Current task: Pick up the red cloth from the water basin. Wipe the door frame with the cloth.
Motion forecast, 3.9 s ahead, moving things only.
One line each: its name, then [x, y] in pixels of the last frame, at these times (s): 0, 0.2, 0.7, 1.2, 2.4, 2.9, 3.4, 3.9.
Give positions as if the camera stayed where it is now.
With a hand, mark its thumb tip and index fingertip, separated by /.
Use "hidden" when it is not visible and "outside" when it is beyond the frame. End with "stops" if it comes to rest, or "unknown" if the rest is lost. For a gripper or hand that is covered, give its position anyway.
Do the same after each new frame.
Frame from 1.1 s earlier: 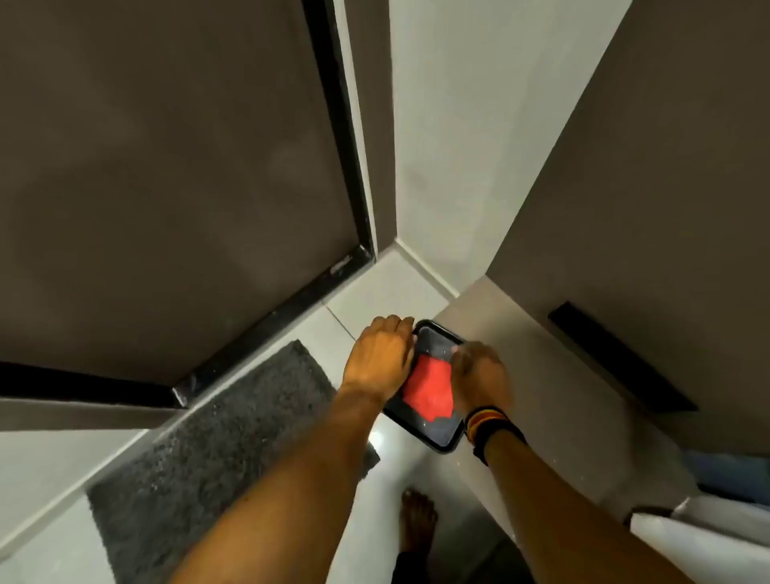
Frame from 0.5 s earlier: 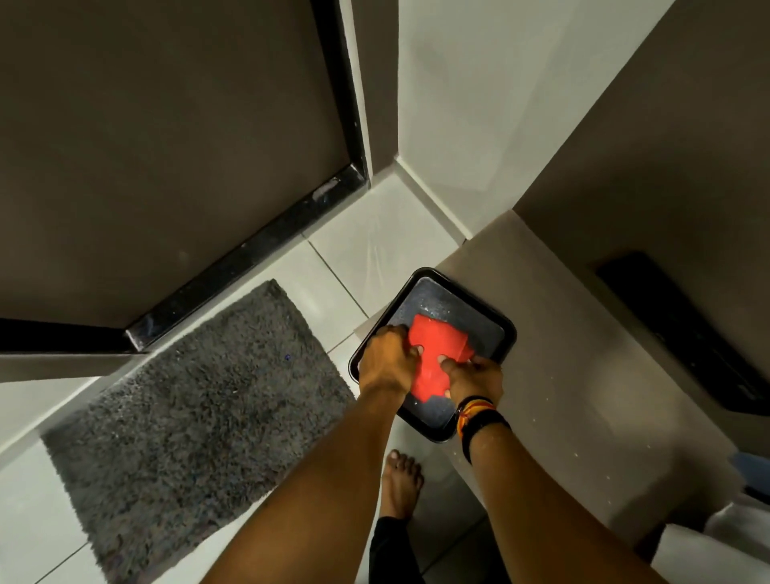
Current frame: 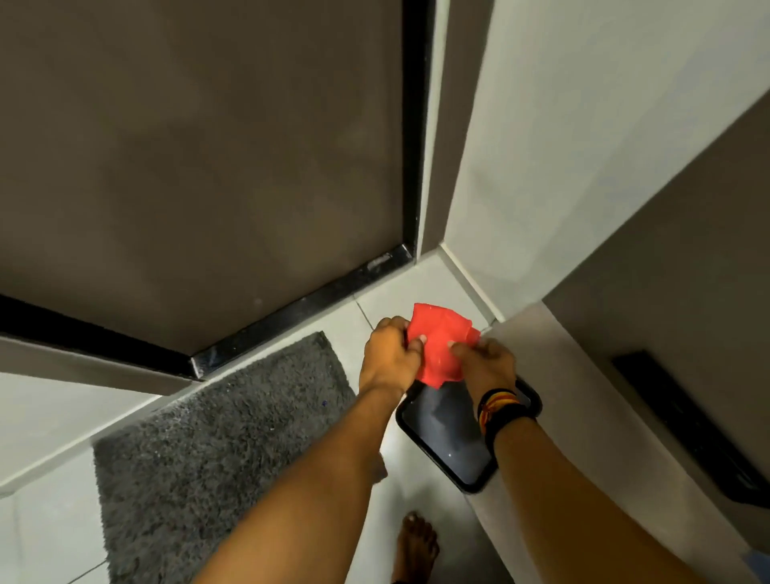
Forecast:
red cloth: [439, 342] [382, 286] hidden hidden hidden hidden hidden hidden
left hand: [422, 335]/[414, 337] [359, 283]/[351, 285] unknown
right hand: [447, 345]/[460, 346] [394, 286]/[413, 281] unknown

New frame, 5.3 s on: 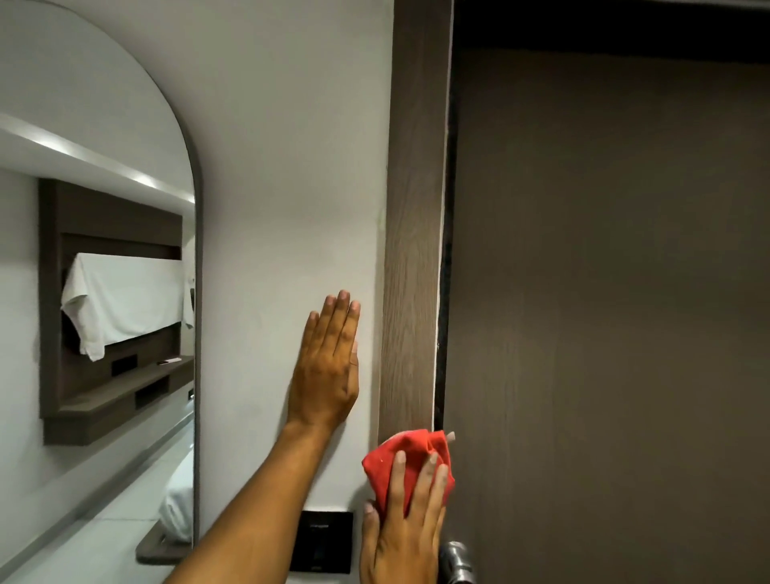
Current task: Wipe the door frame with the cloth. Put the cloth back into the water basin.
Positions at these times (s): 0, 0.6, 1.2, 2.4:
red cloth: [410, 467] [425, 497] outside hidden
left hand: [350, 343]/[350, 301] [411, 515]/[403, 503] outside unknown
right hand: [369, 495]/[402, 450] [434, 515]/[477, 465] outside unknown

